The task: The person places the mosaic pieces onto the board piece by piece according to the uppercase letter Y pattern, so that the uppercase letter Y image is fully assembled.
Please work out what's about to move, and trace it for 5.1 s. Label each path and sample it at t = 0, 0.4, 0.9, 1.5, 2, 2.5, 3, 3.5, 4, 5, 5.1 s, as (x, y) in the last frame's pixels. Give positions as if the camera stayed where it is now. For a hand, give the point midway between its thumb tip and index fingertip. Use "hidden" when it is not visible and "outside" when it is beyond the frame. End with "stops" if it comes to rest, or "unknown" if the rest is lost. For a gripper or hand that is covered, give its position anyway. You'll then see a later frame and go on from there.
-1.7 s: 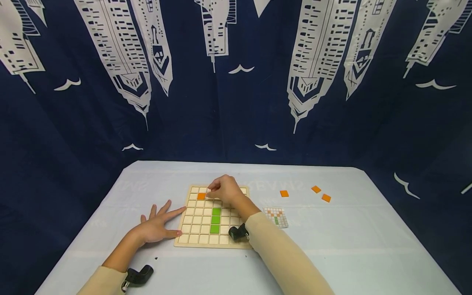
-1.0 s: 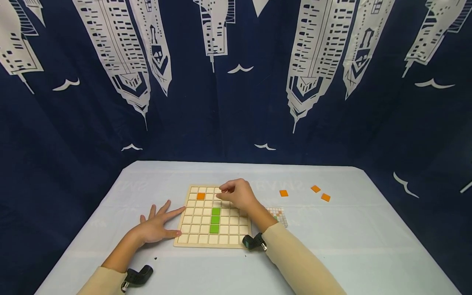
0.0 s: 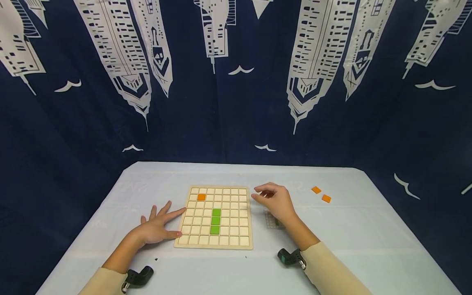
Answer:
right hand: (258, 193) (275, 194) (298, 194) (326, 192) (331, 193) (332, 198) stops

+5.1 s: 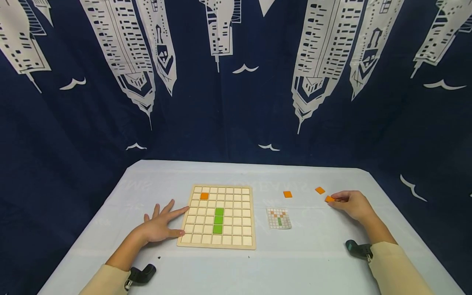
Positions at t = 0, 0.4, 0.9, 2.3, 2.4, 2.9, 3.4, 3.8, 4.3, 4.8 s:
orange square mosaic tile: (330, 199) (328, 199) (326, 202) (311, 205) (309, 206) (301, 209) (290, 212) (279, 213) (267, 214) (255, 215)
right hand: (336, 202) (335, 202) (332, 205) (316, 206) (314, 207) (306, 210) (295, 215) (286, 216) (273, 217) (261, 218)

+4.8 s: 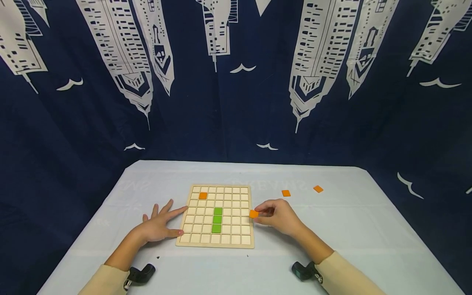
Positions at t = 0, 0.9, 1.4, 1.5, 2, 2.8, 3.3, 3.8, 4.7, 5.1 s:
orange square mosaic tile: (254, 214) (236, 209) (228, 205) (226, 204) (218, 203) (213, 202) stops
right hand: (260, 217) (242, 211) (233, 208) (231, 207) (223, 205) (218, 203) (216, 204) (216, 204) (220, 200) (229, 196)

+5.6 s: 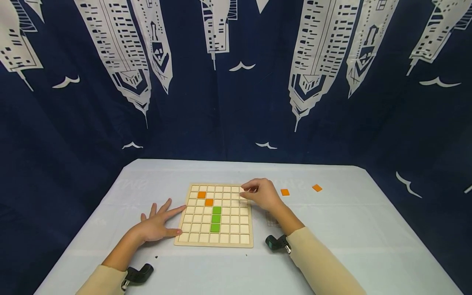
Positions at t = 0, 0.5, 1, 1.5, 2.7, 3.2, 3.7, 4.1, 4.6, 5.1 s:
right hand: (246, 191) (266, 190) (287, 189) (308, 186) (323, 190) stops

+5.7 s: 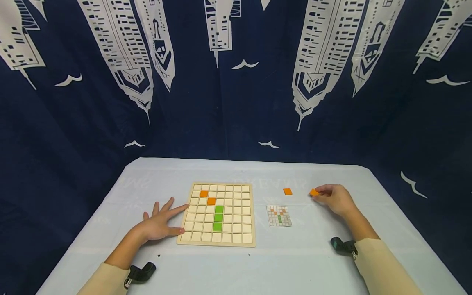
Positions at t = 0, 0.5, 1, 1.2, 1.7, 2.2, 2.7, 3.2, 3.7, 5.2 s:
orange square mosaic tile: (314, 193) (305, 197) (295, 200) (291, 202) (280, 205) (267, 205) (255, 205) (246, 204) (237, 202) (229, 202)
right hand: (320, 195) (311, 199) (300, 203) (297, 204) (286, 207) (273, 208) (260, 208) (251, 207) (243, 205) (235, 203)

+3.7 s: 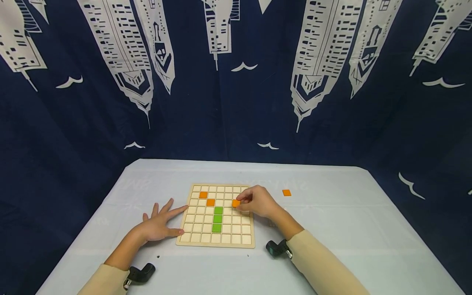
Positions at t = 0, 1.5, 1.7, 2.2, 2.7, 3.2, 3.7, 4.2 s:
right hand: (242, 205) (234, 204) (234, 204) (236, 202) (238, 200) (247, 196) (262, 193) (278, 189)

